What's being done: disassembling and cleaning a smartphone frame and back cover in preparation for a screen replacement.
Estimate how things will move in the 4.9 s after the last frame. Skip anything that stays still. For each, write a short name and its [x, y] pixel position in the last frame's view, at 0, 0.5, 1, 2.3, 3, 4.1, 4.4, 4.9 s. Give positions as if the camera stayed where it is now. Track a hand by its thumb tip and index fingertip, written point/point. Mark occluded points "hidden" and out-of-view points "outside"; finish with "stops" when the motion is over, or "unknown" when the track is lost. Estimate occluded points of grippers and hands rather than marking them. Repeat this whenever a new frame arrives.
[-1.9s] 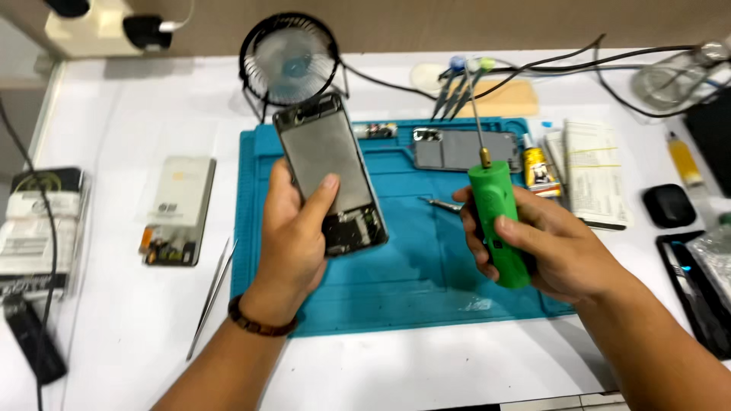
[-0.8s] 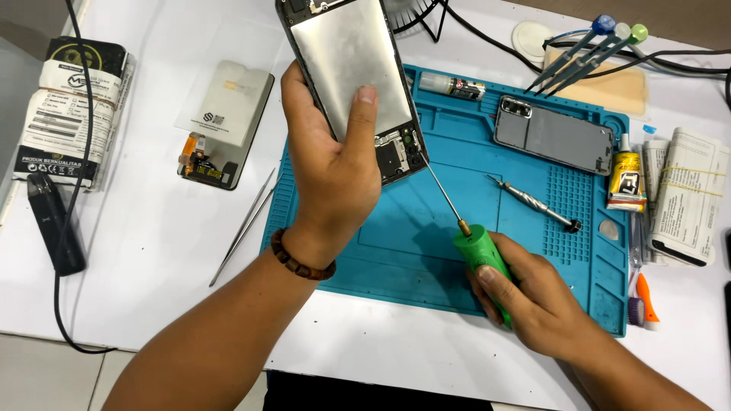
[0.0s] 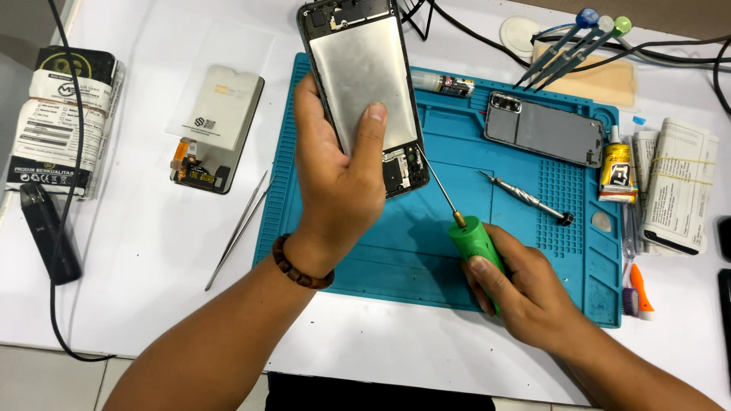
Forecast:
disassembled smartphone frame: [363, 92] [367, 95] [378, 105] [389, 117] [401, 128] [418, 144] [423, 149] [432, 153]
green rotary glue remover tool: [479, 253] [478, 253] [480, 250] [479, 247] [482, 244] [486, 238] stops
left hand: [373, 106]/[348, 64] [379, 108]/[354, 65] [390, 118]/[360, 70] [403, 134]/[374, 88] [412, 144]/[385, 97] [428, 160]/[404, 116] [431, 162]/[409, 120] [438, 167]/[417, 121]
right hand: [472, 260]/[453, 253] [475, 259]/[450, 230] [475, 256]/[452, 235] [476, 250]/[457, 242] [478, 247]/[461, 245] [483, 242]/[462, 231] [488, 238]/[465, 229] [486, 237]/[467, 232]

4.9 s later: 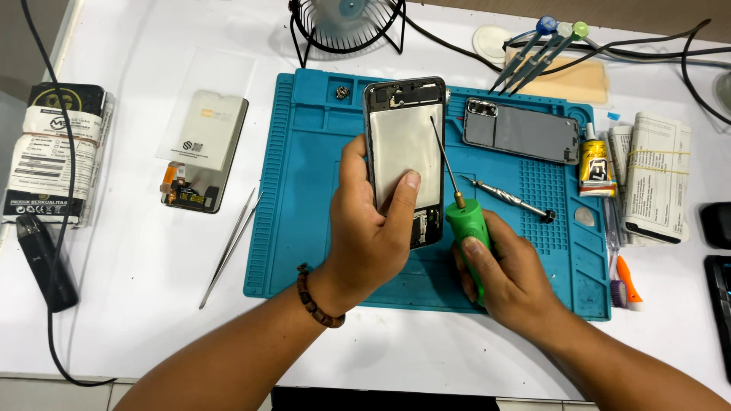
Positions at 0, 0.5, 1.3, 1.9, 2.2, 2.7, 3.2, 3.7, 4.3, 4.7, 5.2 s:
disassembled smartphone frame: [405, 163] [418, 168] [411, 150] [391, 152] [393, 154] [391, 162] [392, 154] [380, 172] stops
green rotary glue remover tool: [471, 237] [489, 227] [517, 210] [545, 211] [533, 211] [537, 209] [536, 212] [529, 214] [523, 214] stops
left hand: [411, 177]/[390, 133] [421, 182]/[402, 136] [405, 160]/[402, 102] [382, 165]/[398, 107] [381, 168]/[393, 127] [385, 169]/[402, 129] [393, 167]/[390, 117] [397, 165]/[396, 132] stops
right hand: [467, 240]/[450, 236] [486, 227]/[466, 223] [509, 217]/[498, 201] [537, 225]/[522, 195] [526, 230]/[522, 189] [530, 228]/[525, 187] [529, 230]/[521, 186] [520, 234]/[515, 191] [514, 233]/[509, 193] stops

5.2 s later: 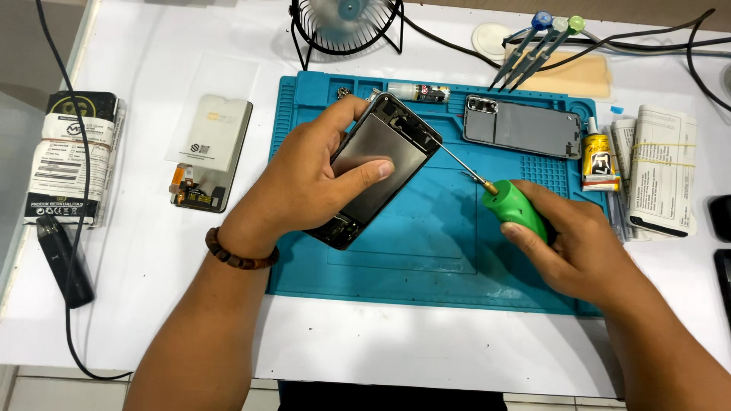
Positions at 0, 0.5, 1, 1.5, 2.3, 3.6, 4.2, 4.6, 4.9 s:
disassembled smartphone frame: [371, 171] [372, 175] [373, 179] [374, 182] [368, 188] [372, 193] stops
green rotary glue remover tool: [516, 210] [514, 210] [511, 211] [508, 211] [501, 216] [498, 215] stops
left hand: [389, 163]/[389, 129] [390, 169]/[390, 135] [393, 174]/[388, 144] [395, 178]/[392, 151] [388, 183]/[388, 154] [392, 188]/[385, 127] [393, 190]/[388, 129] stops
right hand: [508, 230]/[505, 189] [505, 230]/[501, 190] [503, 231]/[501, 189] [498, 230]/[496, 190] [492, 234]/[488, 192] [488, 232]/[483, 190] [486, 230]/[481, 191] stops

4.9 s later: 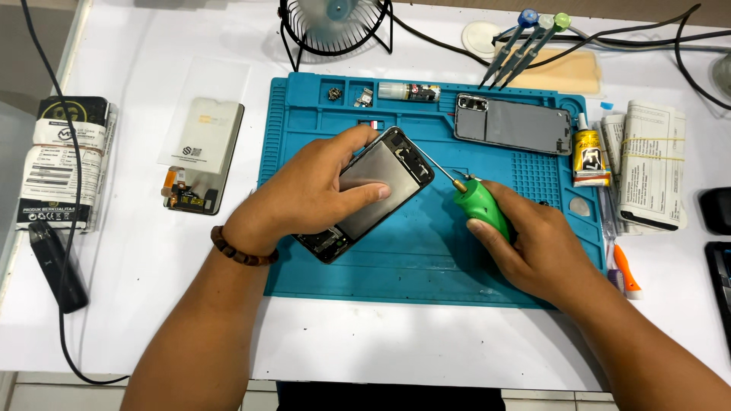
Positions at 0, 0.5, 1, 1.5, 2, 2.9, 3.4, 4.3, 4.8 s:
disassembled smartphone frame: [364, 194] [364, 199] [365, 195] [361, 185] [363, 191] [372, 217] [380, 238] [393, 236] [393, 236]
green rotary glue remover tool: [484, 210] [479, 217] [483, 212] [486, 211] [486, 211] [503, 213] [512, 212] [480, 255] [471, 253]
left hand: [386, 189]/[379, 132] [388, 194]/[391, 159] [386, 191]/[384, 148] [381, 180]/[381, 151] [383, 187]/[380, 136] [399, 217]/[402, 189] [409, 243]/[416, 198] [426, 187]/[432, 163] [398, 157]/[398, 162]
right hand: [474, 227]/[471, 188] [470, 233]/[468, 191] [473, 230]/[470, 186] [475, 228]/[470, 187] [475, 226]/[470, 189] [495, 219]/[476, 191] [508, 206]/[481, 187] [488, 253]/[452, 247] [470, 256]/[447, 261]

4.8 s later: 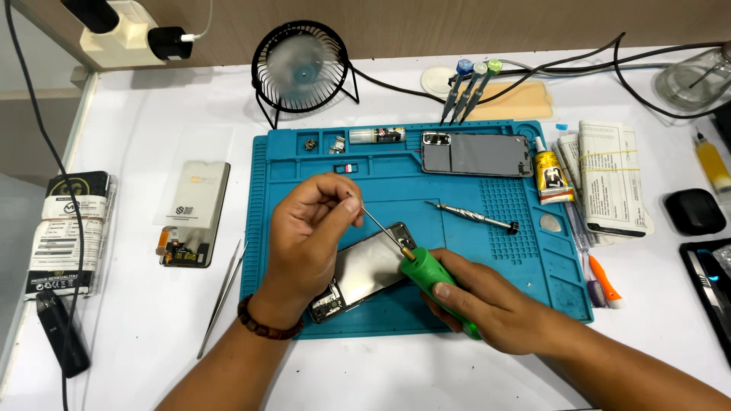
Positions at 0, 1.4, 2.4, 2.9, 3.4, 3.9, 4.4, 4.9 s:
disassembled smartphone frame: [361, 272] [365, 267] [422, 197] [312, 180] [283, 173] [276, 168] stops
green rotary glue remover tool: [434, 281] [477, 233] [521, 225] [473, 258] [454, 256] [454, 253] stops
left hand: [357, 201]/[356, 205] [389, 293]/[364, 249] [343, 218]/[417, 177] [334, 184]/[323, 153] [310, 174]/[295, 151] [305, 171]/[290, 147] [303, 171]/[278, 141] [296, 167]/[276, 138]
right hand: [435, 284]/[419, 290] [456, 243]/[450, 220] [483, 225]/[499, 213] [463, 267]/[450, 237] [447, 271]/[427, 246] [453, 270]/[424, 234] [451, 265]/[429, 227] [453, 253]/[433, 217]

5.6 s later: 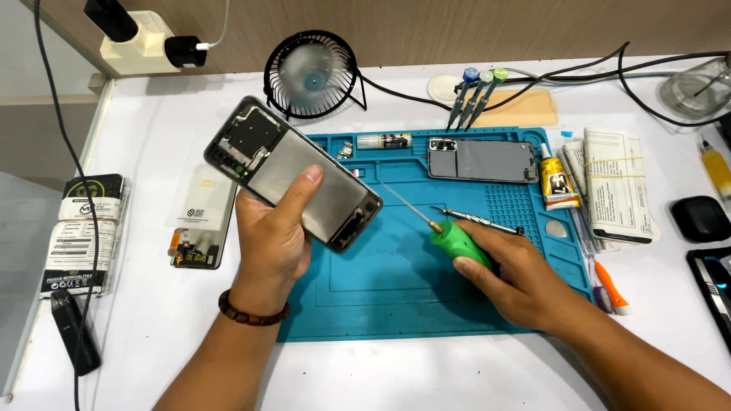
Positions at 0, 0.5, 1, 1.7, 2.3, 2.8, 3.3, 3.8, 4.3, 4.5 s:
disassembled smartphone frame: [294, 174] [295, 175] [302, 177] [312, 181] [320, 183] [333, 191] [348, 200] [352, 210] [356, 209] [372, 226]
left hand: [312, 169]/[298, 146] [320, 172]/[302, 147] [327, 176]/[314, 154] [338, 181]/[326, 159] [343, 184]/[335, 166] [358, 191]/[350, 179] [376, 202]/[370, 196] [380, 220]/[382, 207] [383, 220]/[385, 207] [401, 229]/[408, 220]
right hand: [459, 251]/[439, 215] [463, 260]/[439, 225] [461, 257]/[439, 223] [460, 259]/[438, 223] [455, 260]/[434, 223] [458, 257]/[439, 220] [458, 252]/[440, 216] [467, 264]/[442, 230] [459, 262]/[439, 227] [472, 246]/[449, 213]

